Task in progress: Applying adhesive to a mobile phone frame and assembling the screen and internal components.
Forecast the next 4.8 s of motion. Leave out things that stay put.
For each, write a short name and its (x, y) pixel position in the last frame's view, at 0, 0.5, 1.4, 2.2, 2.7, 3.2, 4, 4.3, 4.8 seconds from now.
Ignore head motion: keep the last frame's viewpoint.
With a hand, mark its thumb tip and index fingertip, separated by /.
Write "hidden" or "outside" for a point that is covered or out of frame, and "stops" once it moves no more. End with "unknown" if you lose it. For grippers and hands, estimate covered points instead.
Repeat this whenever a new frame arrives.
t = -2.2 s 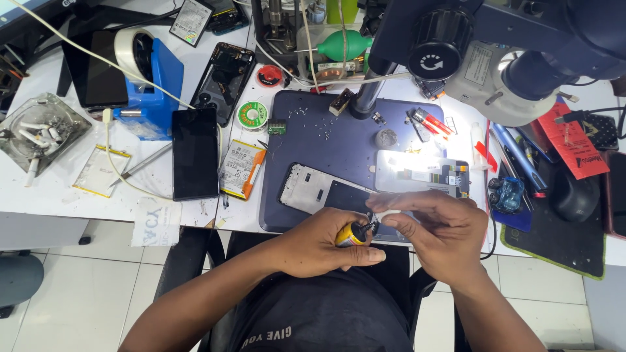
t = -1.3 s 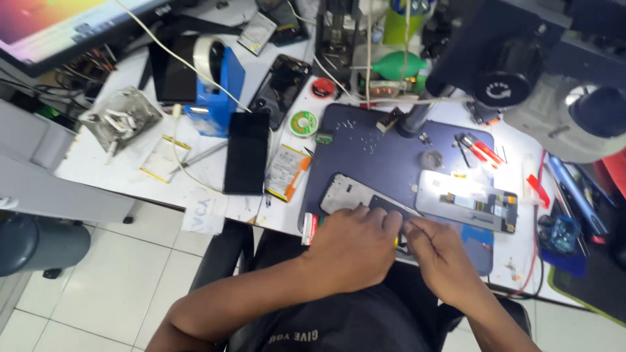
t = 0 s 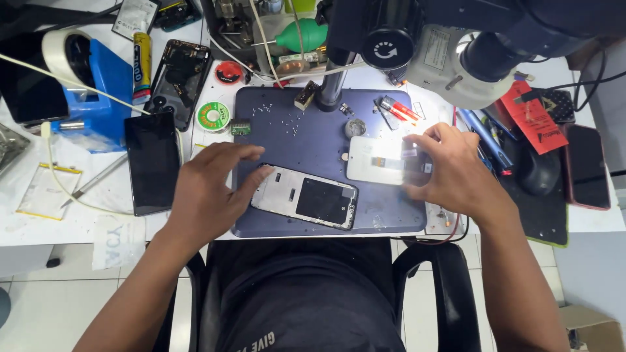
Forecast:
replacement phone screen: (389, 161) (360, 169) (339, 186) (317, 218) (331, 238) (301, 180) (328, 181) (351, 187) (433, 188)
printed protective screen film: hidden hidden hidden (302, 233) (326, 250) (297, 261) (505, 125) stops
left hand: (270, 169)/(265, 151) (323, 174)/(330, 161) (310, 173)/(318, 164) (306, 213)/(344, 181) (321, 229)/(362, 195) (272, 167)/(308, 146) (338, 226)/(328, 140) (371, 234)/(350, 144) (299, 233)/(326, 168)
right hand: (404, 191)/(404, 144) (378, 212)/(391, 146) (376, 210)/(372, 173) (337, 280)/(354, 211) (369, 178)/(370, 178) (330, 306)/(330, 299) (358, 247)/(363, 195) (354, 245)/(363, 188) (454, 237)/(407, 174)

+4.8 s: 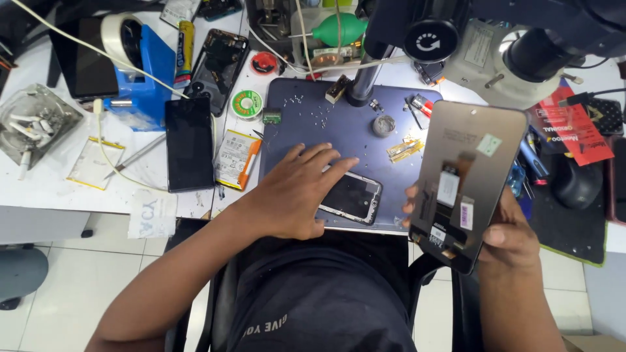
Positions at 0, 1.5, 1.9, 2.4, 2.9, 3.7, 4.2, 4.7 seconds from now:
silver and black phone frame: (337, 194) (303, 170) (309, 171) (291, 167) (277, 180) (286, 163) (287, 164) (296, 151)
replacement phone screen: (466, 186) (359, 194) (373, 189) (391, 168) (447, 177) (535, 107) stops
left hand: (320, 224)/(353, 162) (272, 137)/(325, 137) (289, 156)/(318, 141) (260, 139)/(304, 132) (250, 148)/(294, 136) (256, 138)/(305, 131) (273, 133)/(321, 133) (268, 125)/(327, 124)
right hand: (485, 237)/(437, 172) (430, 218)/(390, 177) (423, 223)/(393, 174) (408, 183)/(372, 176) (490, 192)/(493, 165) (535, 145)/(531, 143) (514, 131)/(532, 151) (401, 252)/(392, 237)

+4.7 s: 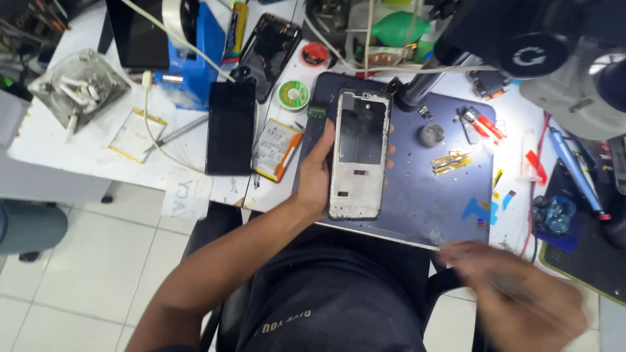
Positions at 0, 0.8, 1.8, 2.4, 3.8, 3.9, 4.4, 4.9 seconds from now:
silver and black phone frame: (359, 154) (373, 161) (355, 159) (354, 158) (375, 170) (374, 171) (364, 166) (364, 157)
thin metal tools: (504, 281) (383, 289) (620, 289) outside (539, 244) (617, 276) outside (561, 207)
left hand: (328, 123)/(387, 129) (337, 131)/(401, 125) (328, 127)/(382, 130) (331, 128)/(386, 131) (336, 145)/(389, 156) (331, 142)/(384, 149) (348, 139)/(392, 137) (337, 134)/(383, 133)
right hand: (447, 271)/(439, 254) (366, 280)/(373, 281) (621, 290)/(607, 292) outside (553, 258)/(536, 244) (624, 276)/(601, 268) outside (511, 221)/(526, 222)

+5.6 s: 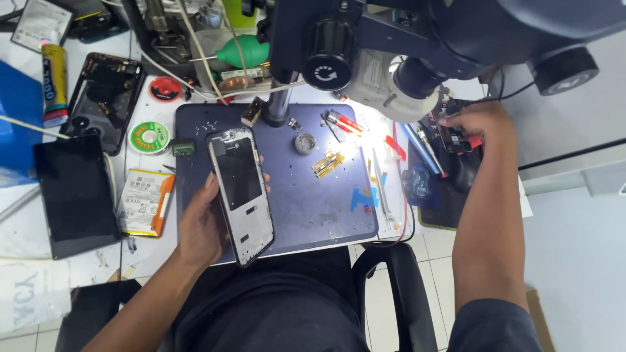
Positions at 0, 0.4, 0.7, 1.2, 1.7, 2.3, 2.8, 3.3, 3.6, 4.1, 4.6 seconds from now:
silver and black phone frame: (241, 197) (237, 196) (250, 203) (251, 206) (268, 211) (281, 215) (283, 218) (281, 216) (280, 215) (277, 221) (275, 211)
replacement phone screen: (452, 129) (452, 112) (449, 207) hidden (262, 327) (280, 272) (269, 272) (271, 265) (270, 261) (253, 277) (250, 254)
left hand: (215, 175)/(253, 158) (219, 172)/(256, 156) (233, 182)/(264, 174) (239, 211)/(252, 169) (263, 220)/(271, 177) (281, 227)/(286, 190) (284, 229)/(287, 189) (285, 229)/(287, 194) (286, 228)/(286, 188) (282, 226)/(288, 190) (251, 194)/(267, 163)
right hand: (441, 124)/(462, 120) (470, 114)/(470, 115) (487, 190)/(438, 178) (310, 257)/(305, 220) (306, 258)/(304, 218) (302, 247)/(310, 205) (297, 250)/(305, 204) (291, 252)/(301, 205) (289, 253)/(299, 204) (284, 259)/(293, 209) (292, 226)/(283, 194)

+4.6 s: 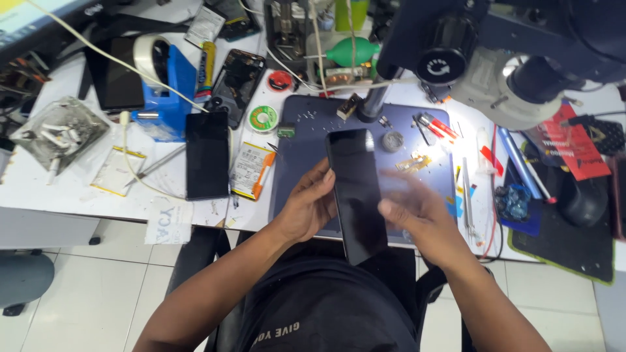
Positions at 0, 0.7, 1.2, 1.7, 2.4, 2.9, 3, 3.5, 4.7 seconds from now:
silver and black phone frame: (356, 197) (358, 191) (351, 193) (350, 198) (335, 182) (311, 163) (303, 160) (284, 130) (346, 171)
replacement phone screen: (357, 197) (354, 192) (348, 194) (346, 199) (339, 181) (312, 162) (303, 159) (282, 131) (347, 171)
red paper card: (574, 146) (574, 146) (574, 146) (574, 146) (574, 146) (602, 143) outside (368, 205) (344, 218)
left hand: (339, 176)/(356, 154) (342, 165)/(346, 162) (335, 165)/(334, 156) (327, 165)/(329, 167) (322, 166)/(308, 151) (308, 147)/(284, 149) (303, 143)/(285, 137) (279, 134)/(255, 104) (341, 155)/(327, 146)
right hand: (370, 212)/(366, 183) (353, 218)/(349, 202) (362, 222)/(356, 198) (362, 220)/(357, 195) (479, 177)/(477, 162) outside outside (390, 246)/(388, 210) (369, 202)/(371, 185)

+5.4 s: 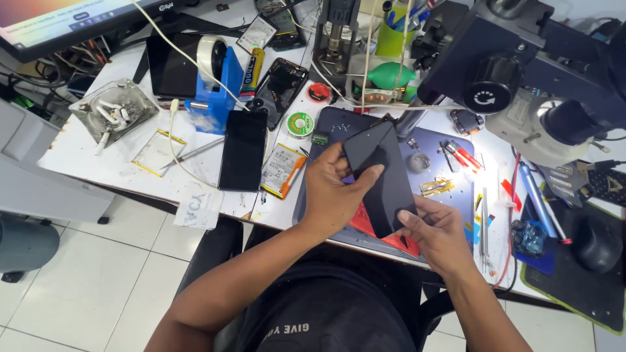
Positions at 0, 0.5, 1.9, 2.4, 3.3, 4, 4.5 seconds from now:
silver and black phone frame: (381, 179) (395, 193) (364, 203) stops
replacement phone screen: (381, 179) (396, 192) hidden hidden hidden hidden hidden
left hand: (382, 168)/(369, 150) (369, 184)/(361, 167) (355, 213)/(360, 192) (354, 215)/(360, 192) (357, 220)/(360, 196) (357, 223)/(358, 199) (357, 226)/(357, 198)
right hand: (396, 214)/(395, 193) (427, 221)/(432, 203) (370, 210)/(364, 206) (372, 211)/(364, 208) (385, 226)/(370, 199) (377, 226)/(365, 203) (369, 228)/(367, 206)

